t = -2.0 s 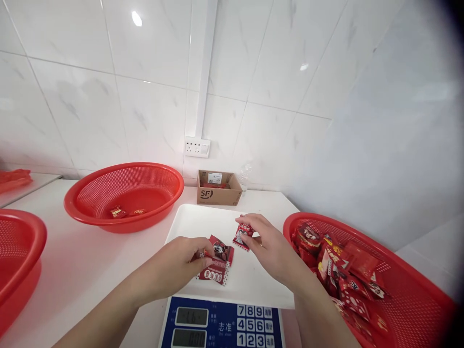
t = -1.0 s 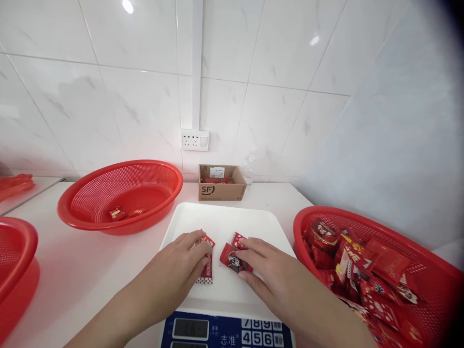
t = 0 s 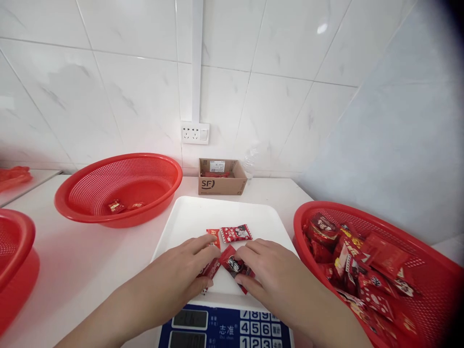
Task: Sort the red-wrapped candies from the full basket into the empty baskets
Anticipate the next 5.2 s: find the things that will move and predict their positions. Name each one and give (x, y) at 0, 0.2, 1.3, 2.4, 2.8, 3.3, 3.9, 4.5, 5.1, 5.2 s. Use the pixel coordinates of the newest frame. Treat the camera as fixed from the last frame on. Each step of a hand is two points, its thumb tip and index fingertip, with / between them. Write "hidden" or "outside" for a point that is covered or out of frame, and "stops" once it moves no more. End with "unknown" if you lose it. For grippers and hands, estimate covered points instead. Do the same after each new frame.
dark red candy with checkered ends: (210, 271) (211, 267) (209, 270) (212, 270) (211, 267) (211, 261) stops
small orange candy: (213, 235) (213, 235) (204, 235) (206, 233) (208, 232) (210, 231) stops
left hand: (207, 276)/(223, 268) (214, 272)/(229, 256) (211, 252)/(209, 242) (212, 261)/(220, 264) (209, 258)/(222, 269) (207, 255)/(216, 254) (204, 252)/(213, 259) (209, 258)/(216, 261) (213, 258)/(217, 251) (215, 260)/(218, 251)
right hand: (242, 273)/(238, 271) (241, 270)/(237, 265) (234, 265)/(228, 247) (233, 263)/(223, 245) (233, 259)/(224, 242) (234, 261)/(224, 247) (235, 259)/(224, 250) (236, 259)/(227, 248) (234, 261)/(225, 249) (234, 262)/(225, 252)

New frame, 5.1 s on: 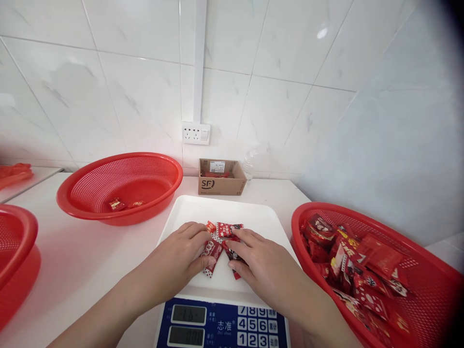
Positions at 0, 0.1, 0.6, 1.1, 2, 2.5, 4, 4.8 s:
left hand: (213, 255)/(217, 248) (215, 256)/(218, 248) (216, 254)/(216, 243) (217, 256)/(218, 240) (218, 262)/(222, 241) (218, 266)/(217, 255) (217, 271)/(227, 244) (219, 273)/(225, 252)
right hand: (233, 258)/(224, 247) (233, 259)/(224, 249) (236, 256)/(227, 254) (234, 255)/(222, 241) (232, 256)/(226, 238) (238, 258)/(230, 258) (238, 260)/(229, 255) (239, 254)/(228, 241)

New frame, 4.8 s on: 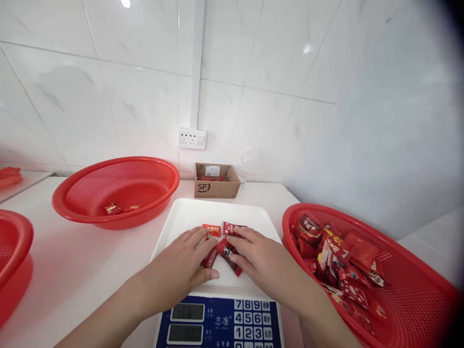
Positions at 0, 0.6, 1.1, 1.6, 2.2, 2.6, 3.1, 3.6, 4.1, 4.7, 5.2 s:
red candy with gold lettering: hidden hidden hidden (358, 289) (248, 297) (179, 224) (169, 218) (166, 217) (190, 225) (208, 228) (234, 219)
left hand: (218, 270)/(222, 250) (180, 226)/(182, 202) (157, 231)/(169, 203) (172, 237)/(177, 208) (242, 316)/(246, 293) (171, 217)/(176, 233) (158, 211)/(165, 229) (156, 211)/(160, 232) (186, 225)/(187, 239) (196, 235)/(200, 244) (197, 236)/(203, 230)
right hand: (235, 252)/(225, 241) (356, 314)/(336, 301) (375, 329)/(335, 291) (384, 310)/(353, 294) (269, 271)/(240, 243) (235, 246)/(224, 231) (233, 248)/(222, 235) (246, 238)/(231, 237) (229, 245)/(221, 242) (222, 238)/(222, 208) (242, 221)/(238, 223)

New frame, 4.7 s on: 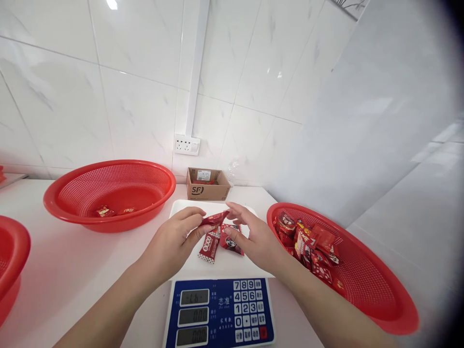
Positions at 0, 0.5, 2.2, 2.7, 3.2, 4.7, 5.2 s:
red candy with gold lettering: (215, 219) (232, 215) hidden hidden hidden (331, 188) (334, 187)
red plastic basket: (110, 194) (110, 194) (110, 194) (121, 192) (127, 198) (120, 233) (120, 233)
red plastic basket: (10, 261) (10, 261) (10, 261) (10, 261) (10, 261) outside (63, 254)
left hand: (208, 224)/(209, 233) (205, 227)/(207, 225) (224, 219)/(218, 217) (162, 199)/(159, 191) (130, 230)/(127, 217) (95, 258)/(83, 224) unknown
right hand: (227, 227)/(224, 204) (238, 216)/(235, 218) unknown

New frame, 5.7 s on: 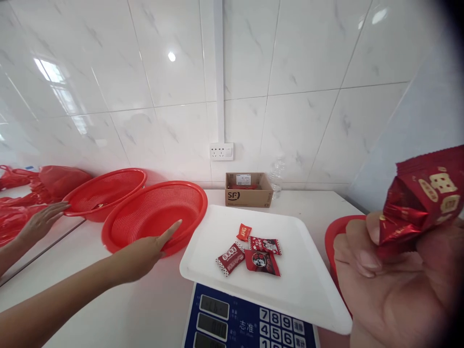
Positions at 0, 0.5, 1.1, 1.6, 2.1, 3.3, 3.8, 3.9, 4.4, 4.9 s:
dark red candy with checkered ends: (230, 258) (230, 258) (196, 200) (169, 221) stops
red candy with black picture: (262, 262) (262, 262) (262, 262) (262, 262) (262, 262) (259, 256) (215, 233) (208, 229) (179, 214) (179, 214)
small orange candy: (244, 232) (244, 232) (244, 232) (248, 234) hidden hidden hidden hidden (183, 218) (183, 218)
red candy with gold lettering: (422, 200) (389, 192) (399, 191) (280, 215) (280, 217) (276, 215) (264, 223) (256, 230) (238, 229) (234, 229)
red plastic basket: (156, 217) (160, 204) stops
left hand: (156, 248)/(176, 219) (193, 223)/(194, 203) (197, 205)/(201, 205) (250, 235)/(256, 236) (201, 203)/(203, 203) (252, 254)/(262, 257) (201, 206)/(202, 199) (211, 210)/(212, 200) (218, 224)/(225, 211) (210, 228)/(220, 213)
right hand: (433, 222)/(411, 219) (405, 217)/(389, 209) (413, 213)/(396, 224) (289, 220)/(283, 222) (283, 218)/(280, 221) (284, 218)/(280, 221) (274, 223)/(266, 218) (270, 229)/(261, 217) (243, 250)/(236, 232) (354, 266)/(344, 252)

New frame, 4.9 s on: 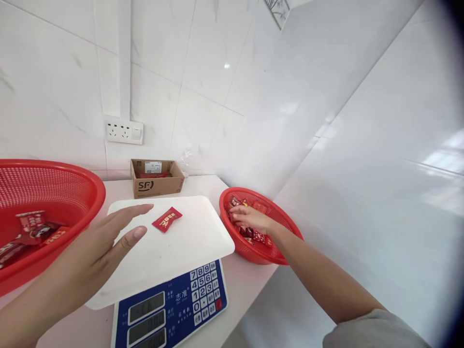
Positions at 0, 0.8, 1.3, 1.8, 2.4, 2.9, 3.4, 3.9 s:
red candy with gold lettering: hidden hidden hidden hidden (156, 229) (154, 244) (157, 248) (166, 246)
small red candy: hidden hidden hidden (251, 191) (170, 216) (188, 223) (189, 225) (235, 209)
left hand: (141, 228)/(147, 209) (146, 242)/(153, 217) (139, 240)/(145, 216) (158, 242)/(163, 220) (167, 231)/(160, 207) (159, 240)/(158, 213) (165, 250)/(171, 236) (164, 247)/(170, 238)
right hand: (234, 217)/(228, 212) (235, 236)/(229, 214) (239, 224)/(237, 222) (242, 189)/(244, 195) (160, 209)/(164, 219) (194, 228)/(180, 219) (186, 231)/(183, 219) (239, 211)/(238, 210)

